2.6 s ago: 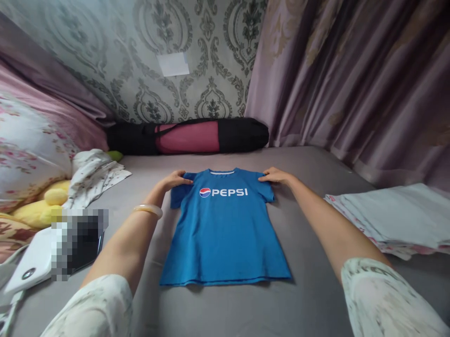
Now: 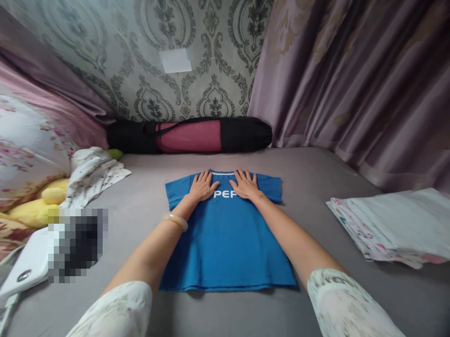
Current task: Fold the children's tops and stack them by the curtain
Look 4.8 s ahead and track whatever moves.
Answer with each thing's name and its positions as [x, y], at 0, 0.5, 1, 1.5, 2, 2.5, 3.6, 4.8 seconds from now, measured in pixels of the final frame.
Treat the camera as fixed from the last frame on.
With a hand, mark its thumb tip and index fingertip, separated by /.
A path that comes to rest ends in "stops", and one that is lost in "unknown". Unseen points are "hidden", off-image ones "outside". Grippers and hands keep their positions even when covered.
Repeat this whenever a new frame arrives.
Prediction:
blue Pepsi T-shirt: [226, 228] [226, 221] [227, 228] [227, 230] [227, 229] [225, 233] [224, 237] [224, 225]
left hand: [218, 183]/[212, 173] [219, 219]/[217, 201] [195, 290]/[197, 248] [173, 288]/[169, 262] [169, 279]/[174, 258] [149, 288]/[167, 262] [146, 304]/[160, 296] [220, 243]/[220, 218]
right hand: [231, 181]/[235, 172] [241, 216]/[238, 199] [277, 264]/[266, 244] [288, 284]/[280, 269] [290, 268]/[282, 256] [300, 273]/[280, 257] [308, 292]/[297, 297] [234, 240]/[229, 218]

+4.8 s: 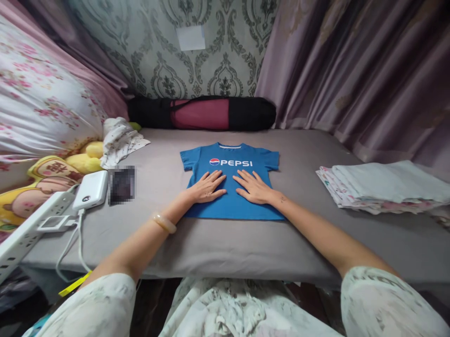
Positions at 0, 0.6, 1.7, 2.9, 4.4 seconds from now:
blue Pepsi T-shirt: [229, 181] [229, 183] [229, 181] [230, 191] [230, 193]
left hand: [226, 192]/[226, 177] [221, 204]/[227, 199] [216, 176]/[213, 174] [221, 151]/[218, 145] [230, 152]/[224, 146]
right hand: [236, 190]/[233, 178] [236, 221]/[225, 213] [241, 185]/[242, 174] [237, 152]/[243, 146] [234, 151]/[242, 146]

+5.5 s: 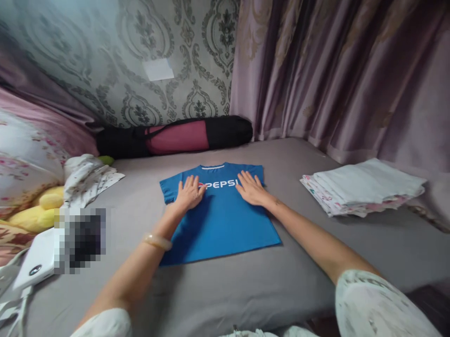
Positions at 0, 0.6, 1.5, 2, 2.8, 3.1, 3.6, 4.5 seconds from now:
left hand: [205, 187]/[198, 179] [238, 226]/[236, 208] [269, 179]/[259, 174] [255, 171]/[254, 172] [221, 173]/[217, 166] [221, 175]/[219, 166] [220, 178]/[221, 169] [220, 179]/[221, 168]
right hand: [237, 186]/[239, 176] [245, 216]/[243, 201] [267, 225]/[272, 229] [269, 225]/[271, 230] [243, 230]/[243, 231] [238, 224]/[238, 225] [230, 214]/[233, 197] [228, 171]/[231, 165]

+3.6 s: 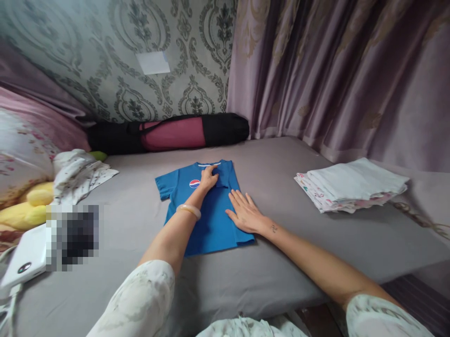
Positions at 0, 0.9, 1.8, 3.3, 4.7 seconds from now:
right hand: [226, 211]/[229, 194] [225, 168]/[228, 163] [217, 172]/[221, 165] [222, 216]/[224, 200] [229, 167]/[229, 163]

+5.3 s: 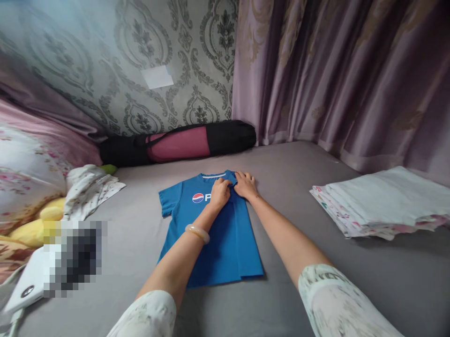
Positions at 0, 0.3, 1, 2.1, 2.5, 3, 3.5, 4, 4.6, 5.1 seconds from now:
left hand: [227, 188]/[232, 184] [224, 189]/[232, 186] [223, 190]/[228, 184] [214, 203]/[217, 197] [201, 218]/[200, 212] [191, 223]/[190, 217] [178, 223]/[177, 218] [174, 227]/[170, 224] [177, 229]/[172, 226] [178, 228]/[173, 227]
right hand: [237, 182]/[234, 174] [238, 179]/[234, 174] [228, 175]/[228, 170] [223, 179]/[227, 170] [217, 188]/[223, 178] [213, 194]/[218, 183] [222, 183]/[229, 174] [223, 183]/[228, 175] [223, 257]/[224, 231] [228, 241]/[230, 219]

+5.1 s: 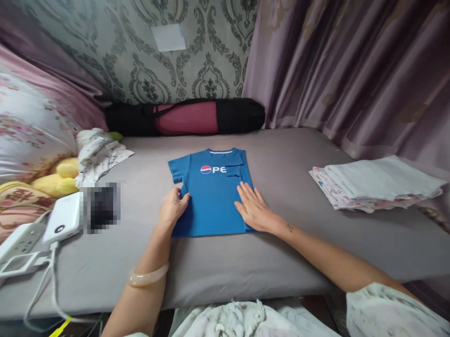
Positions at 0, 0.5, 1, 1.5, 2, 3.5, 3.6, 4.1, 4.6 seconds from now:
blue Pepsi T-shirt: [214, 192] [216, 194] [219, 198] [217, 195] [217, 196] [227, 193] stops
left hand: [188, 194]/[183, 193] [187, 195]/[183, 202] [183, 204]/[177, 209] [184, 204]/[175, 211] [182, 208]/[174, 210] [193, 197]/[195, 197] [193, 203]/[198, 202] [203, 220]/[207, 208] [199, 218]/[205, 209]
right hand: [235, 205]/[236, 189] [232, 175]/[234, 167] [221, 161]/[225, 158] [165, 168]/[171, 166] [179, 161]/[176, 161] [211, 154]/[210, 151] [205, 154]/[204, 153] [202, 152]/[202, 152] [203, 152]/[201, 151]

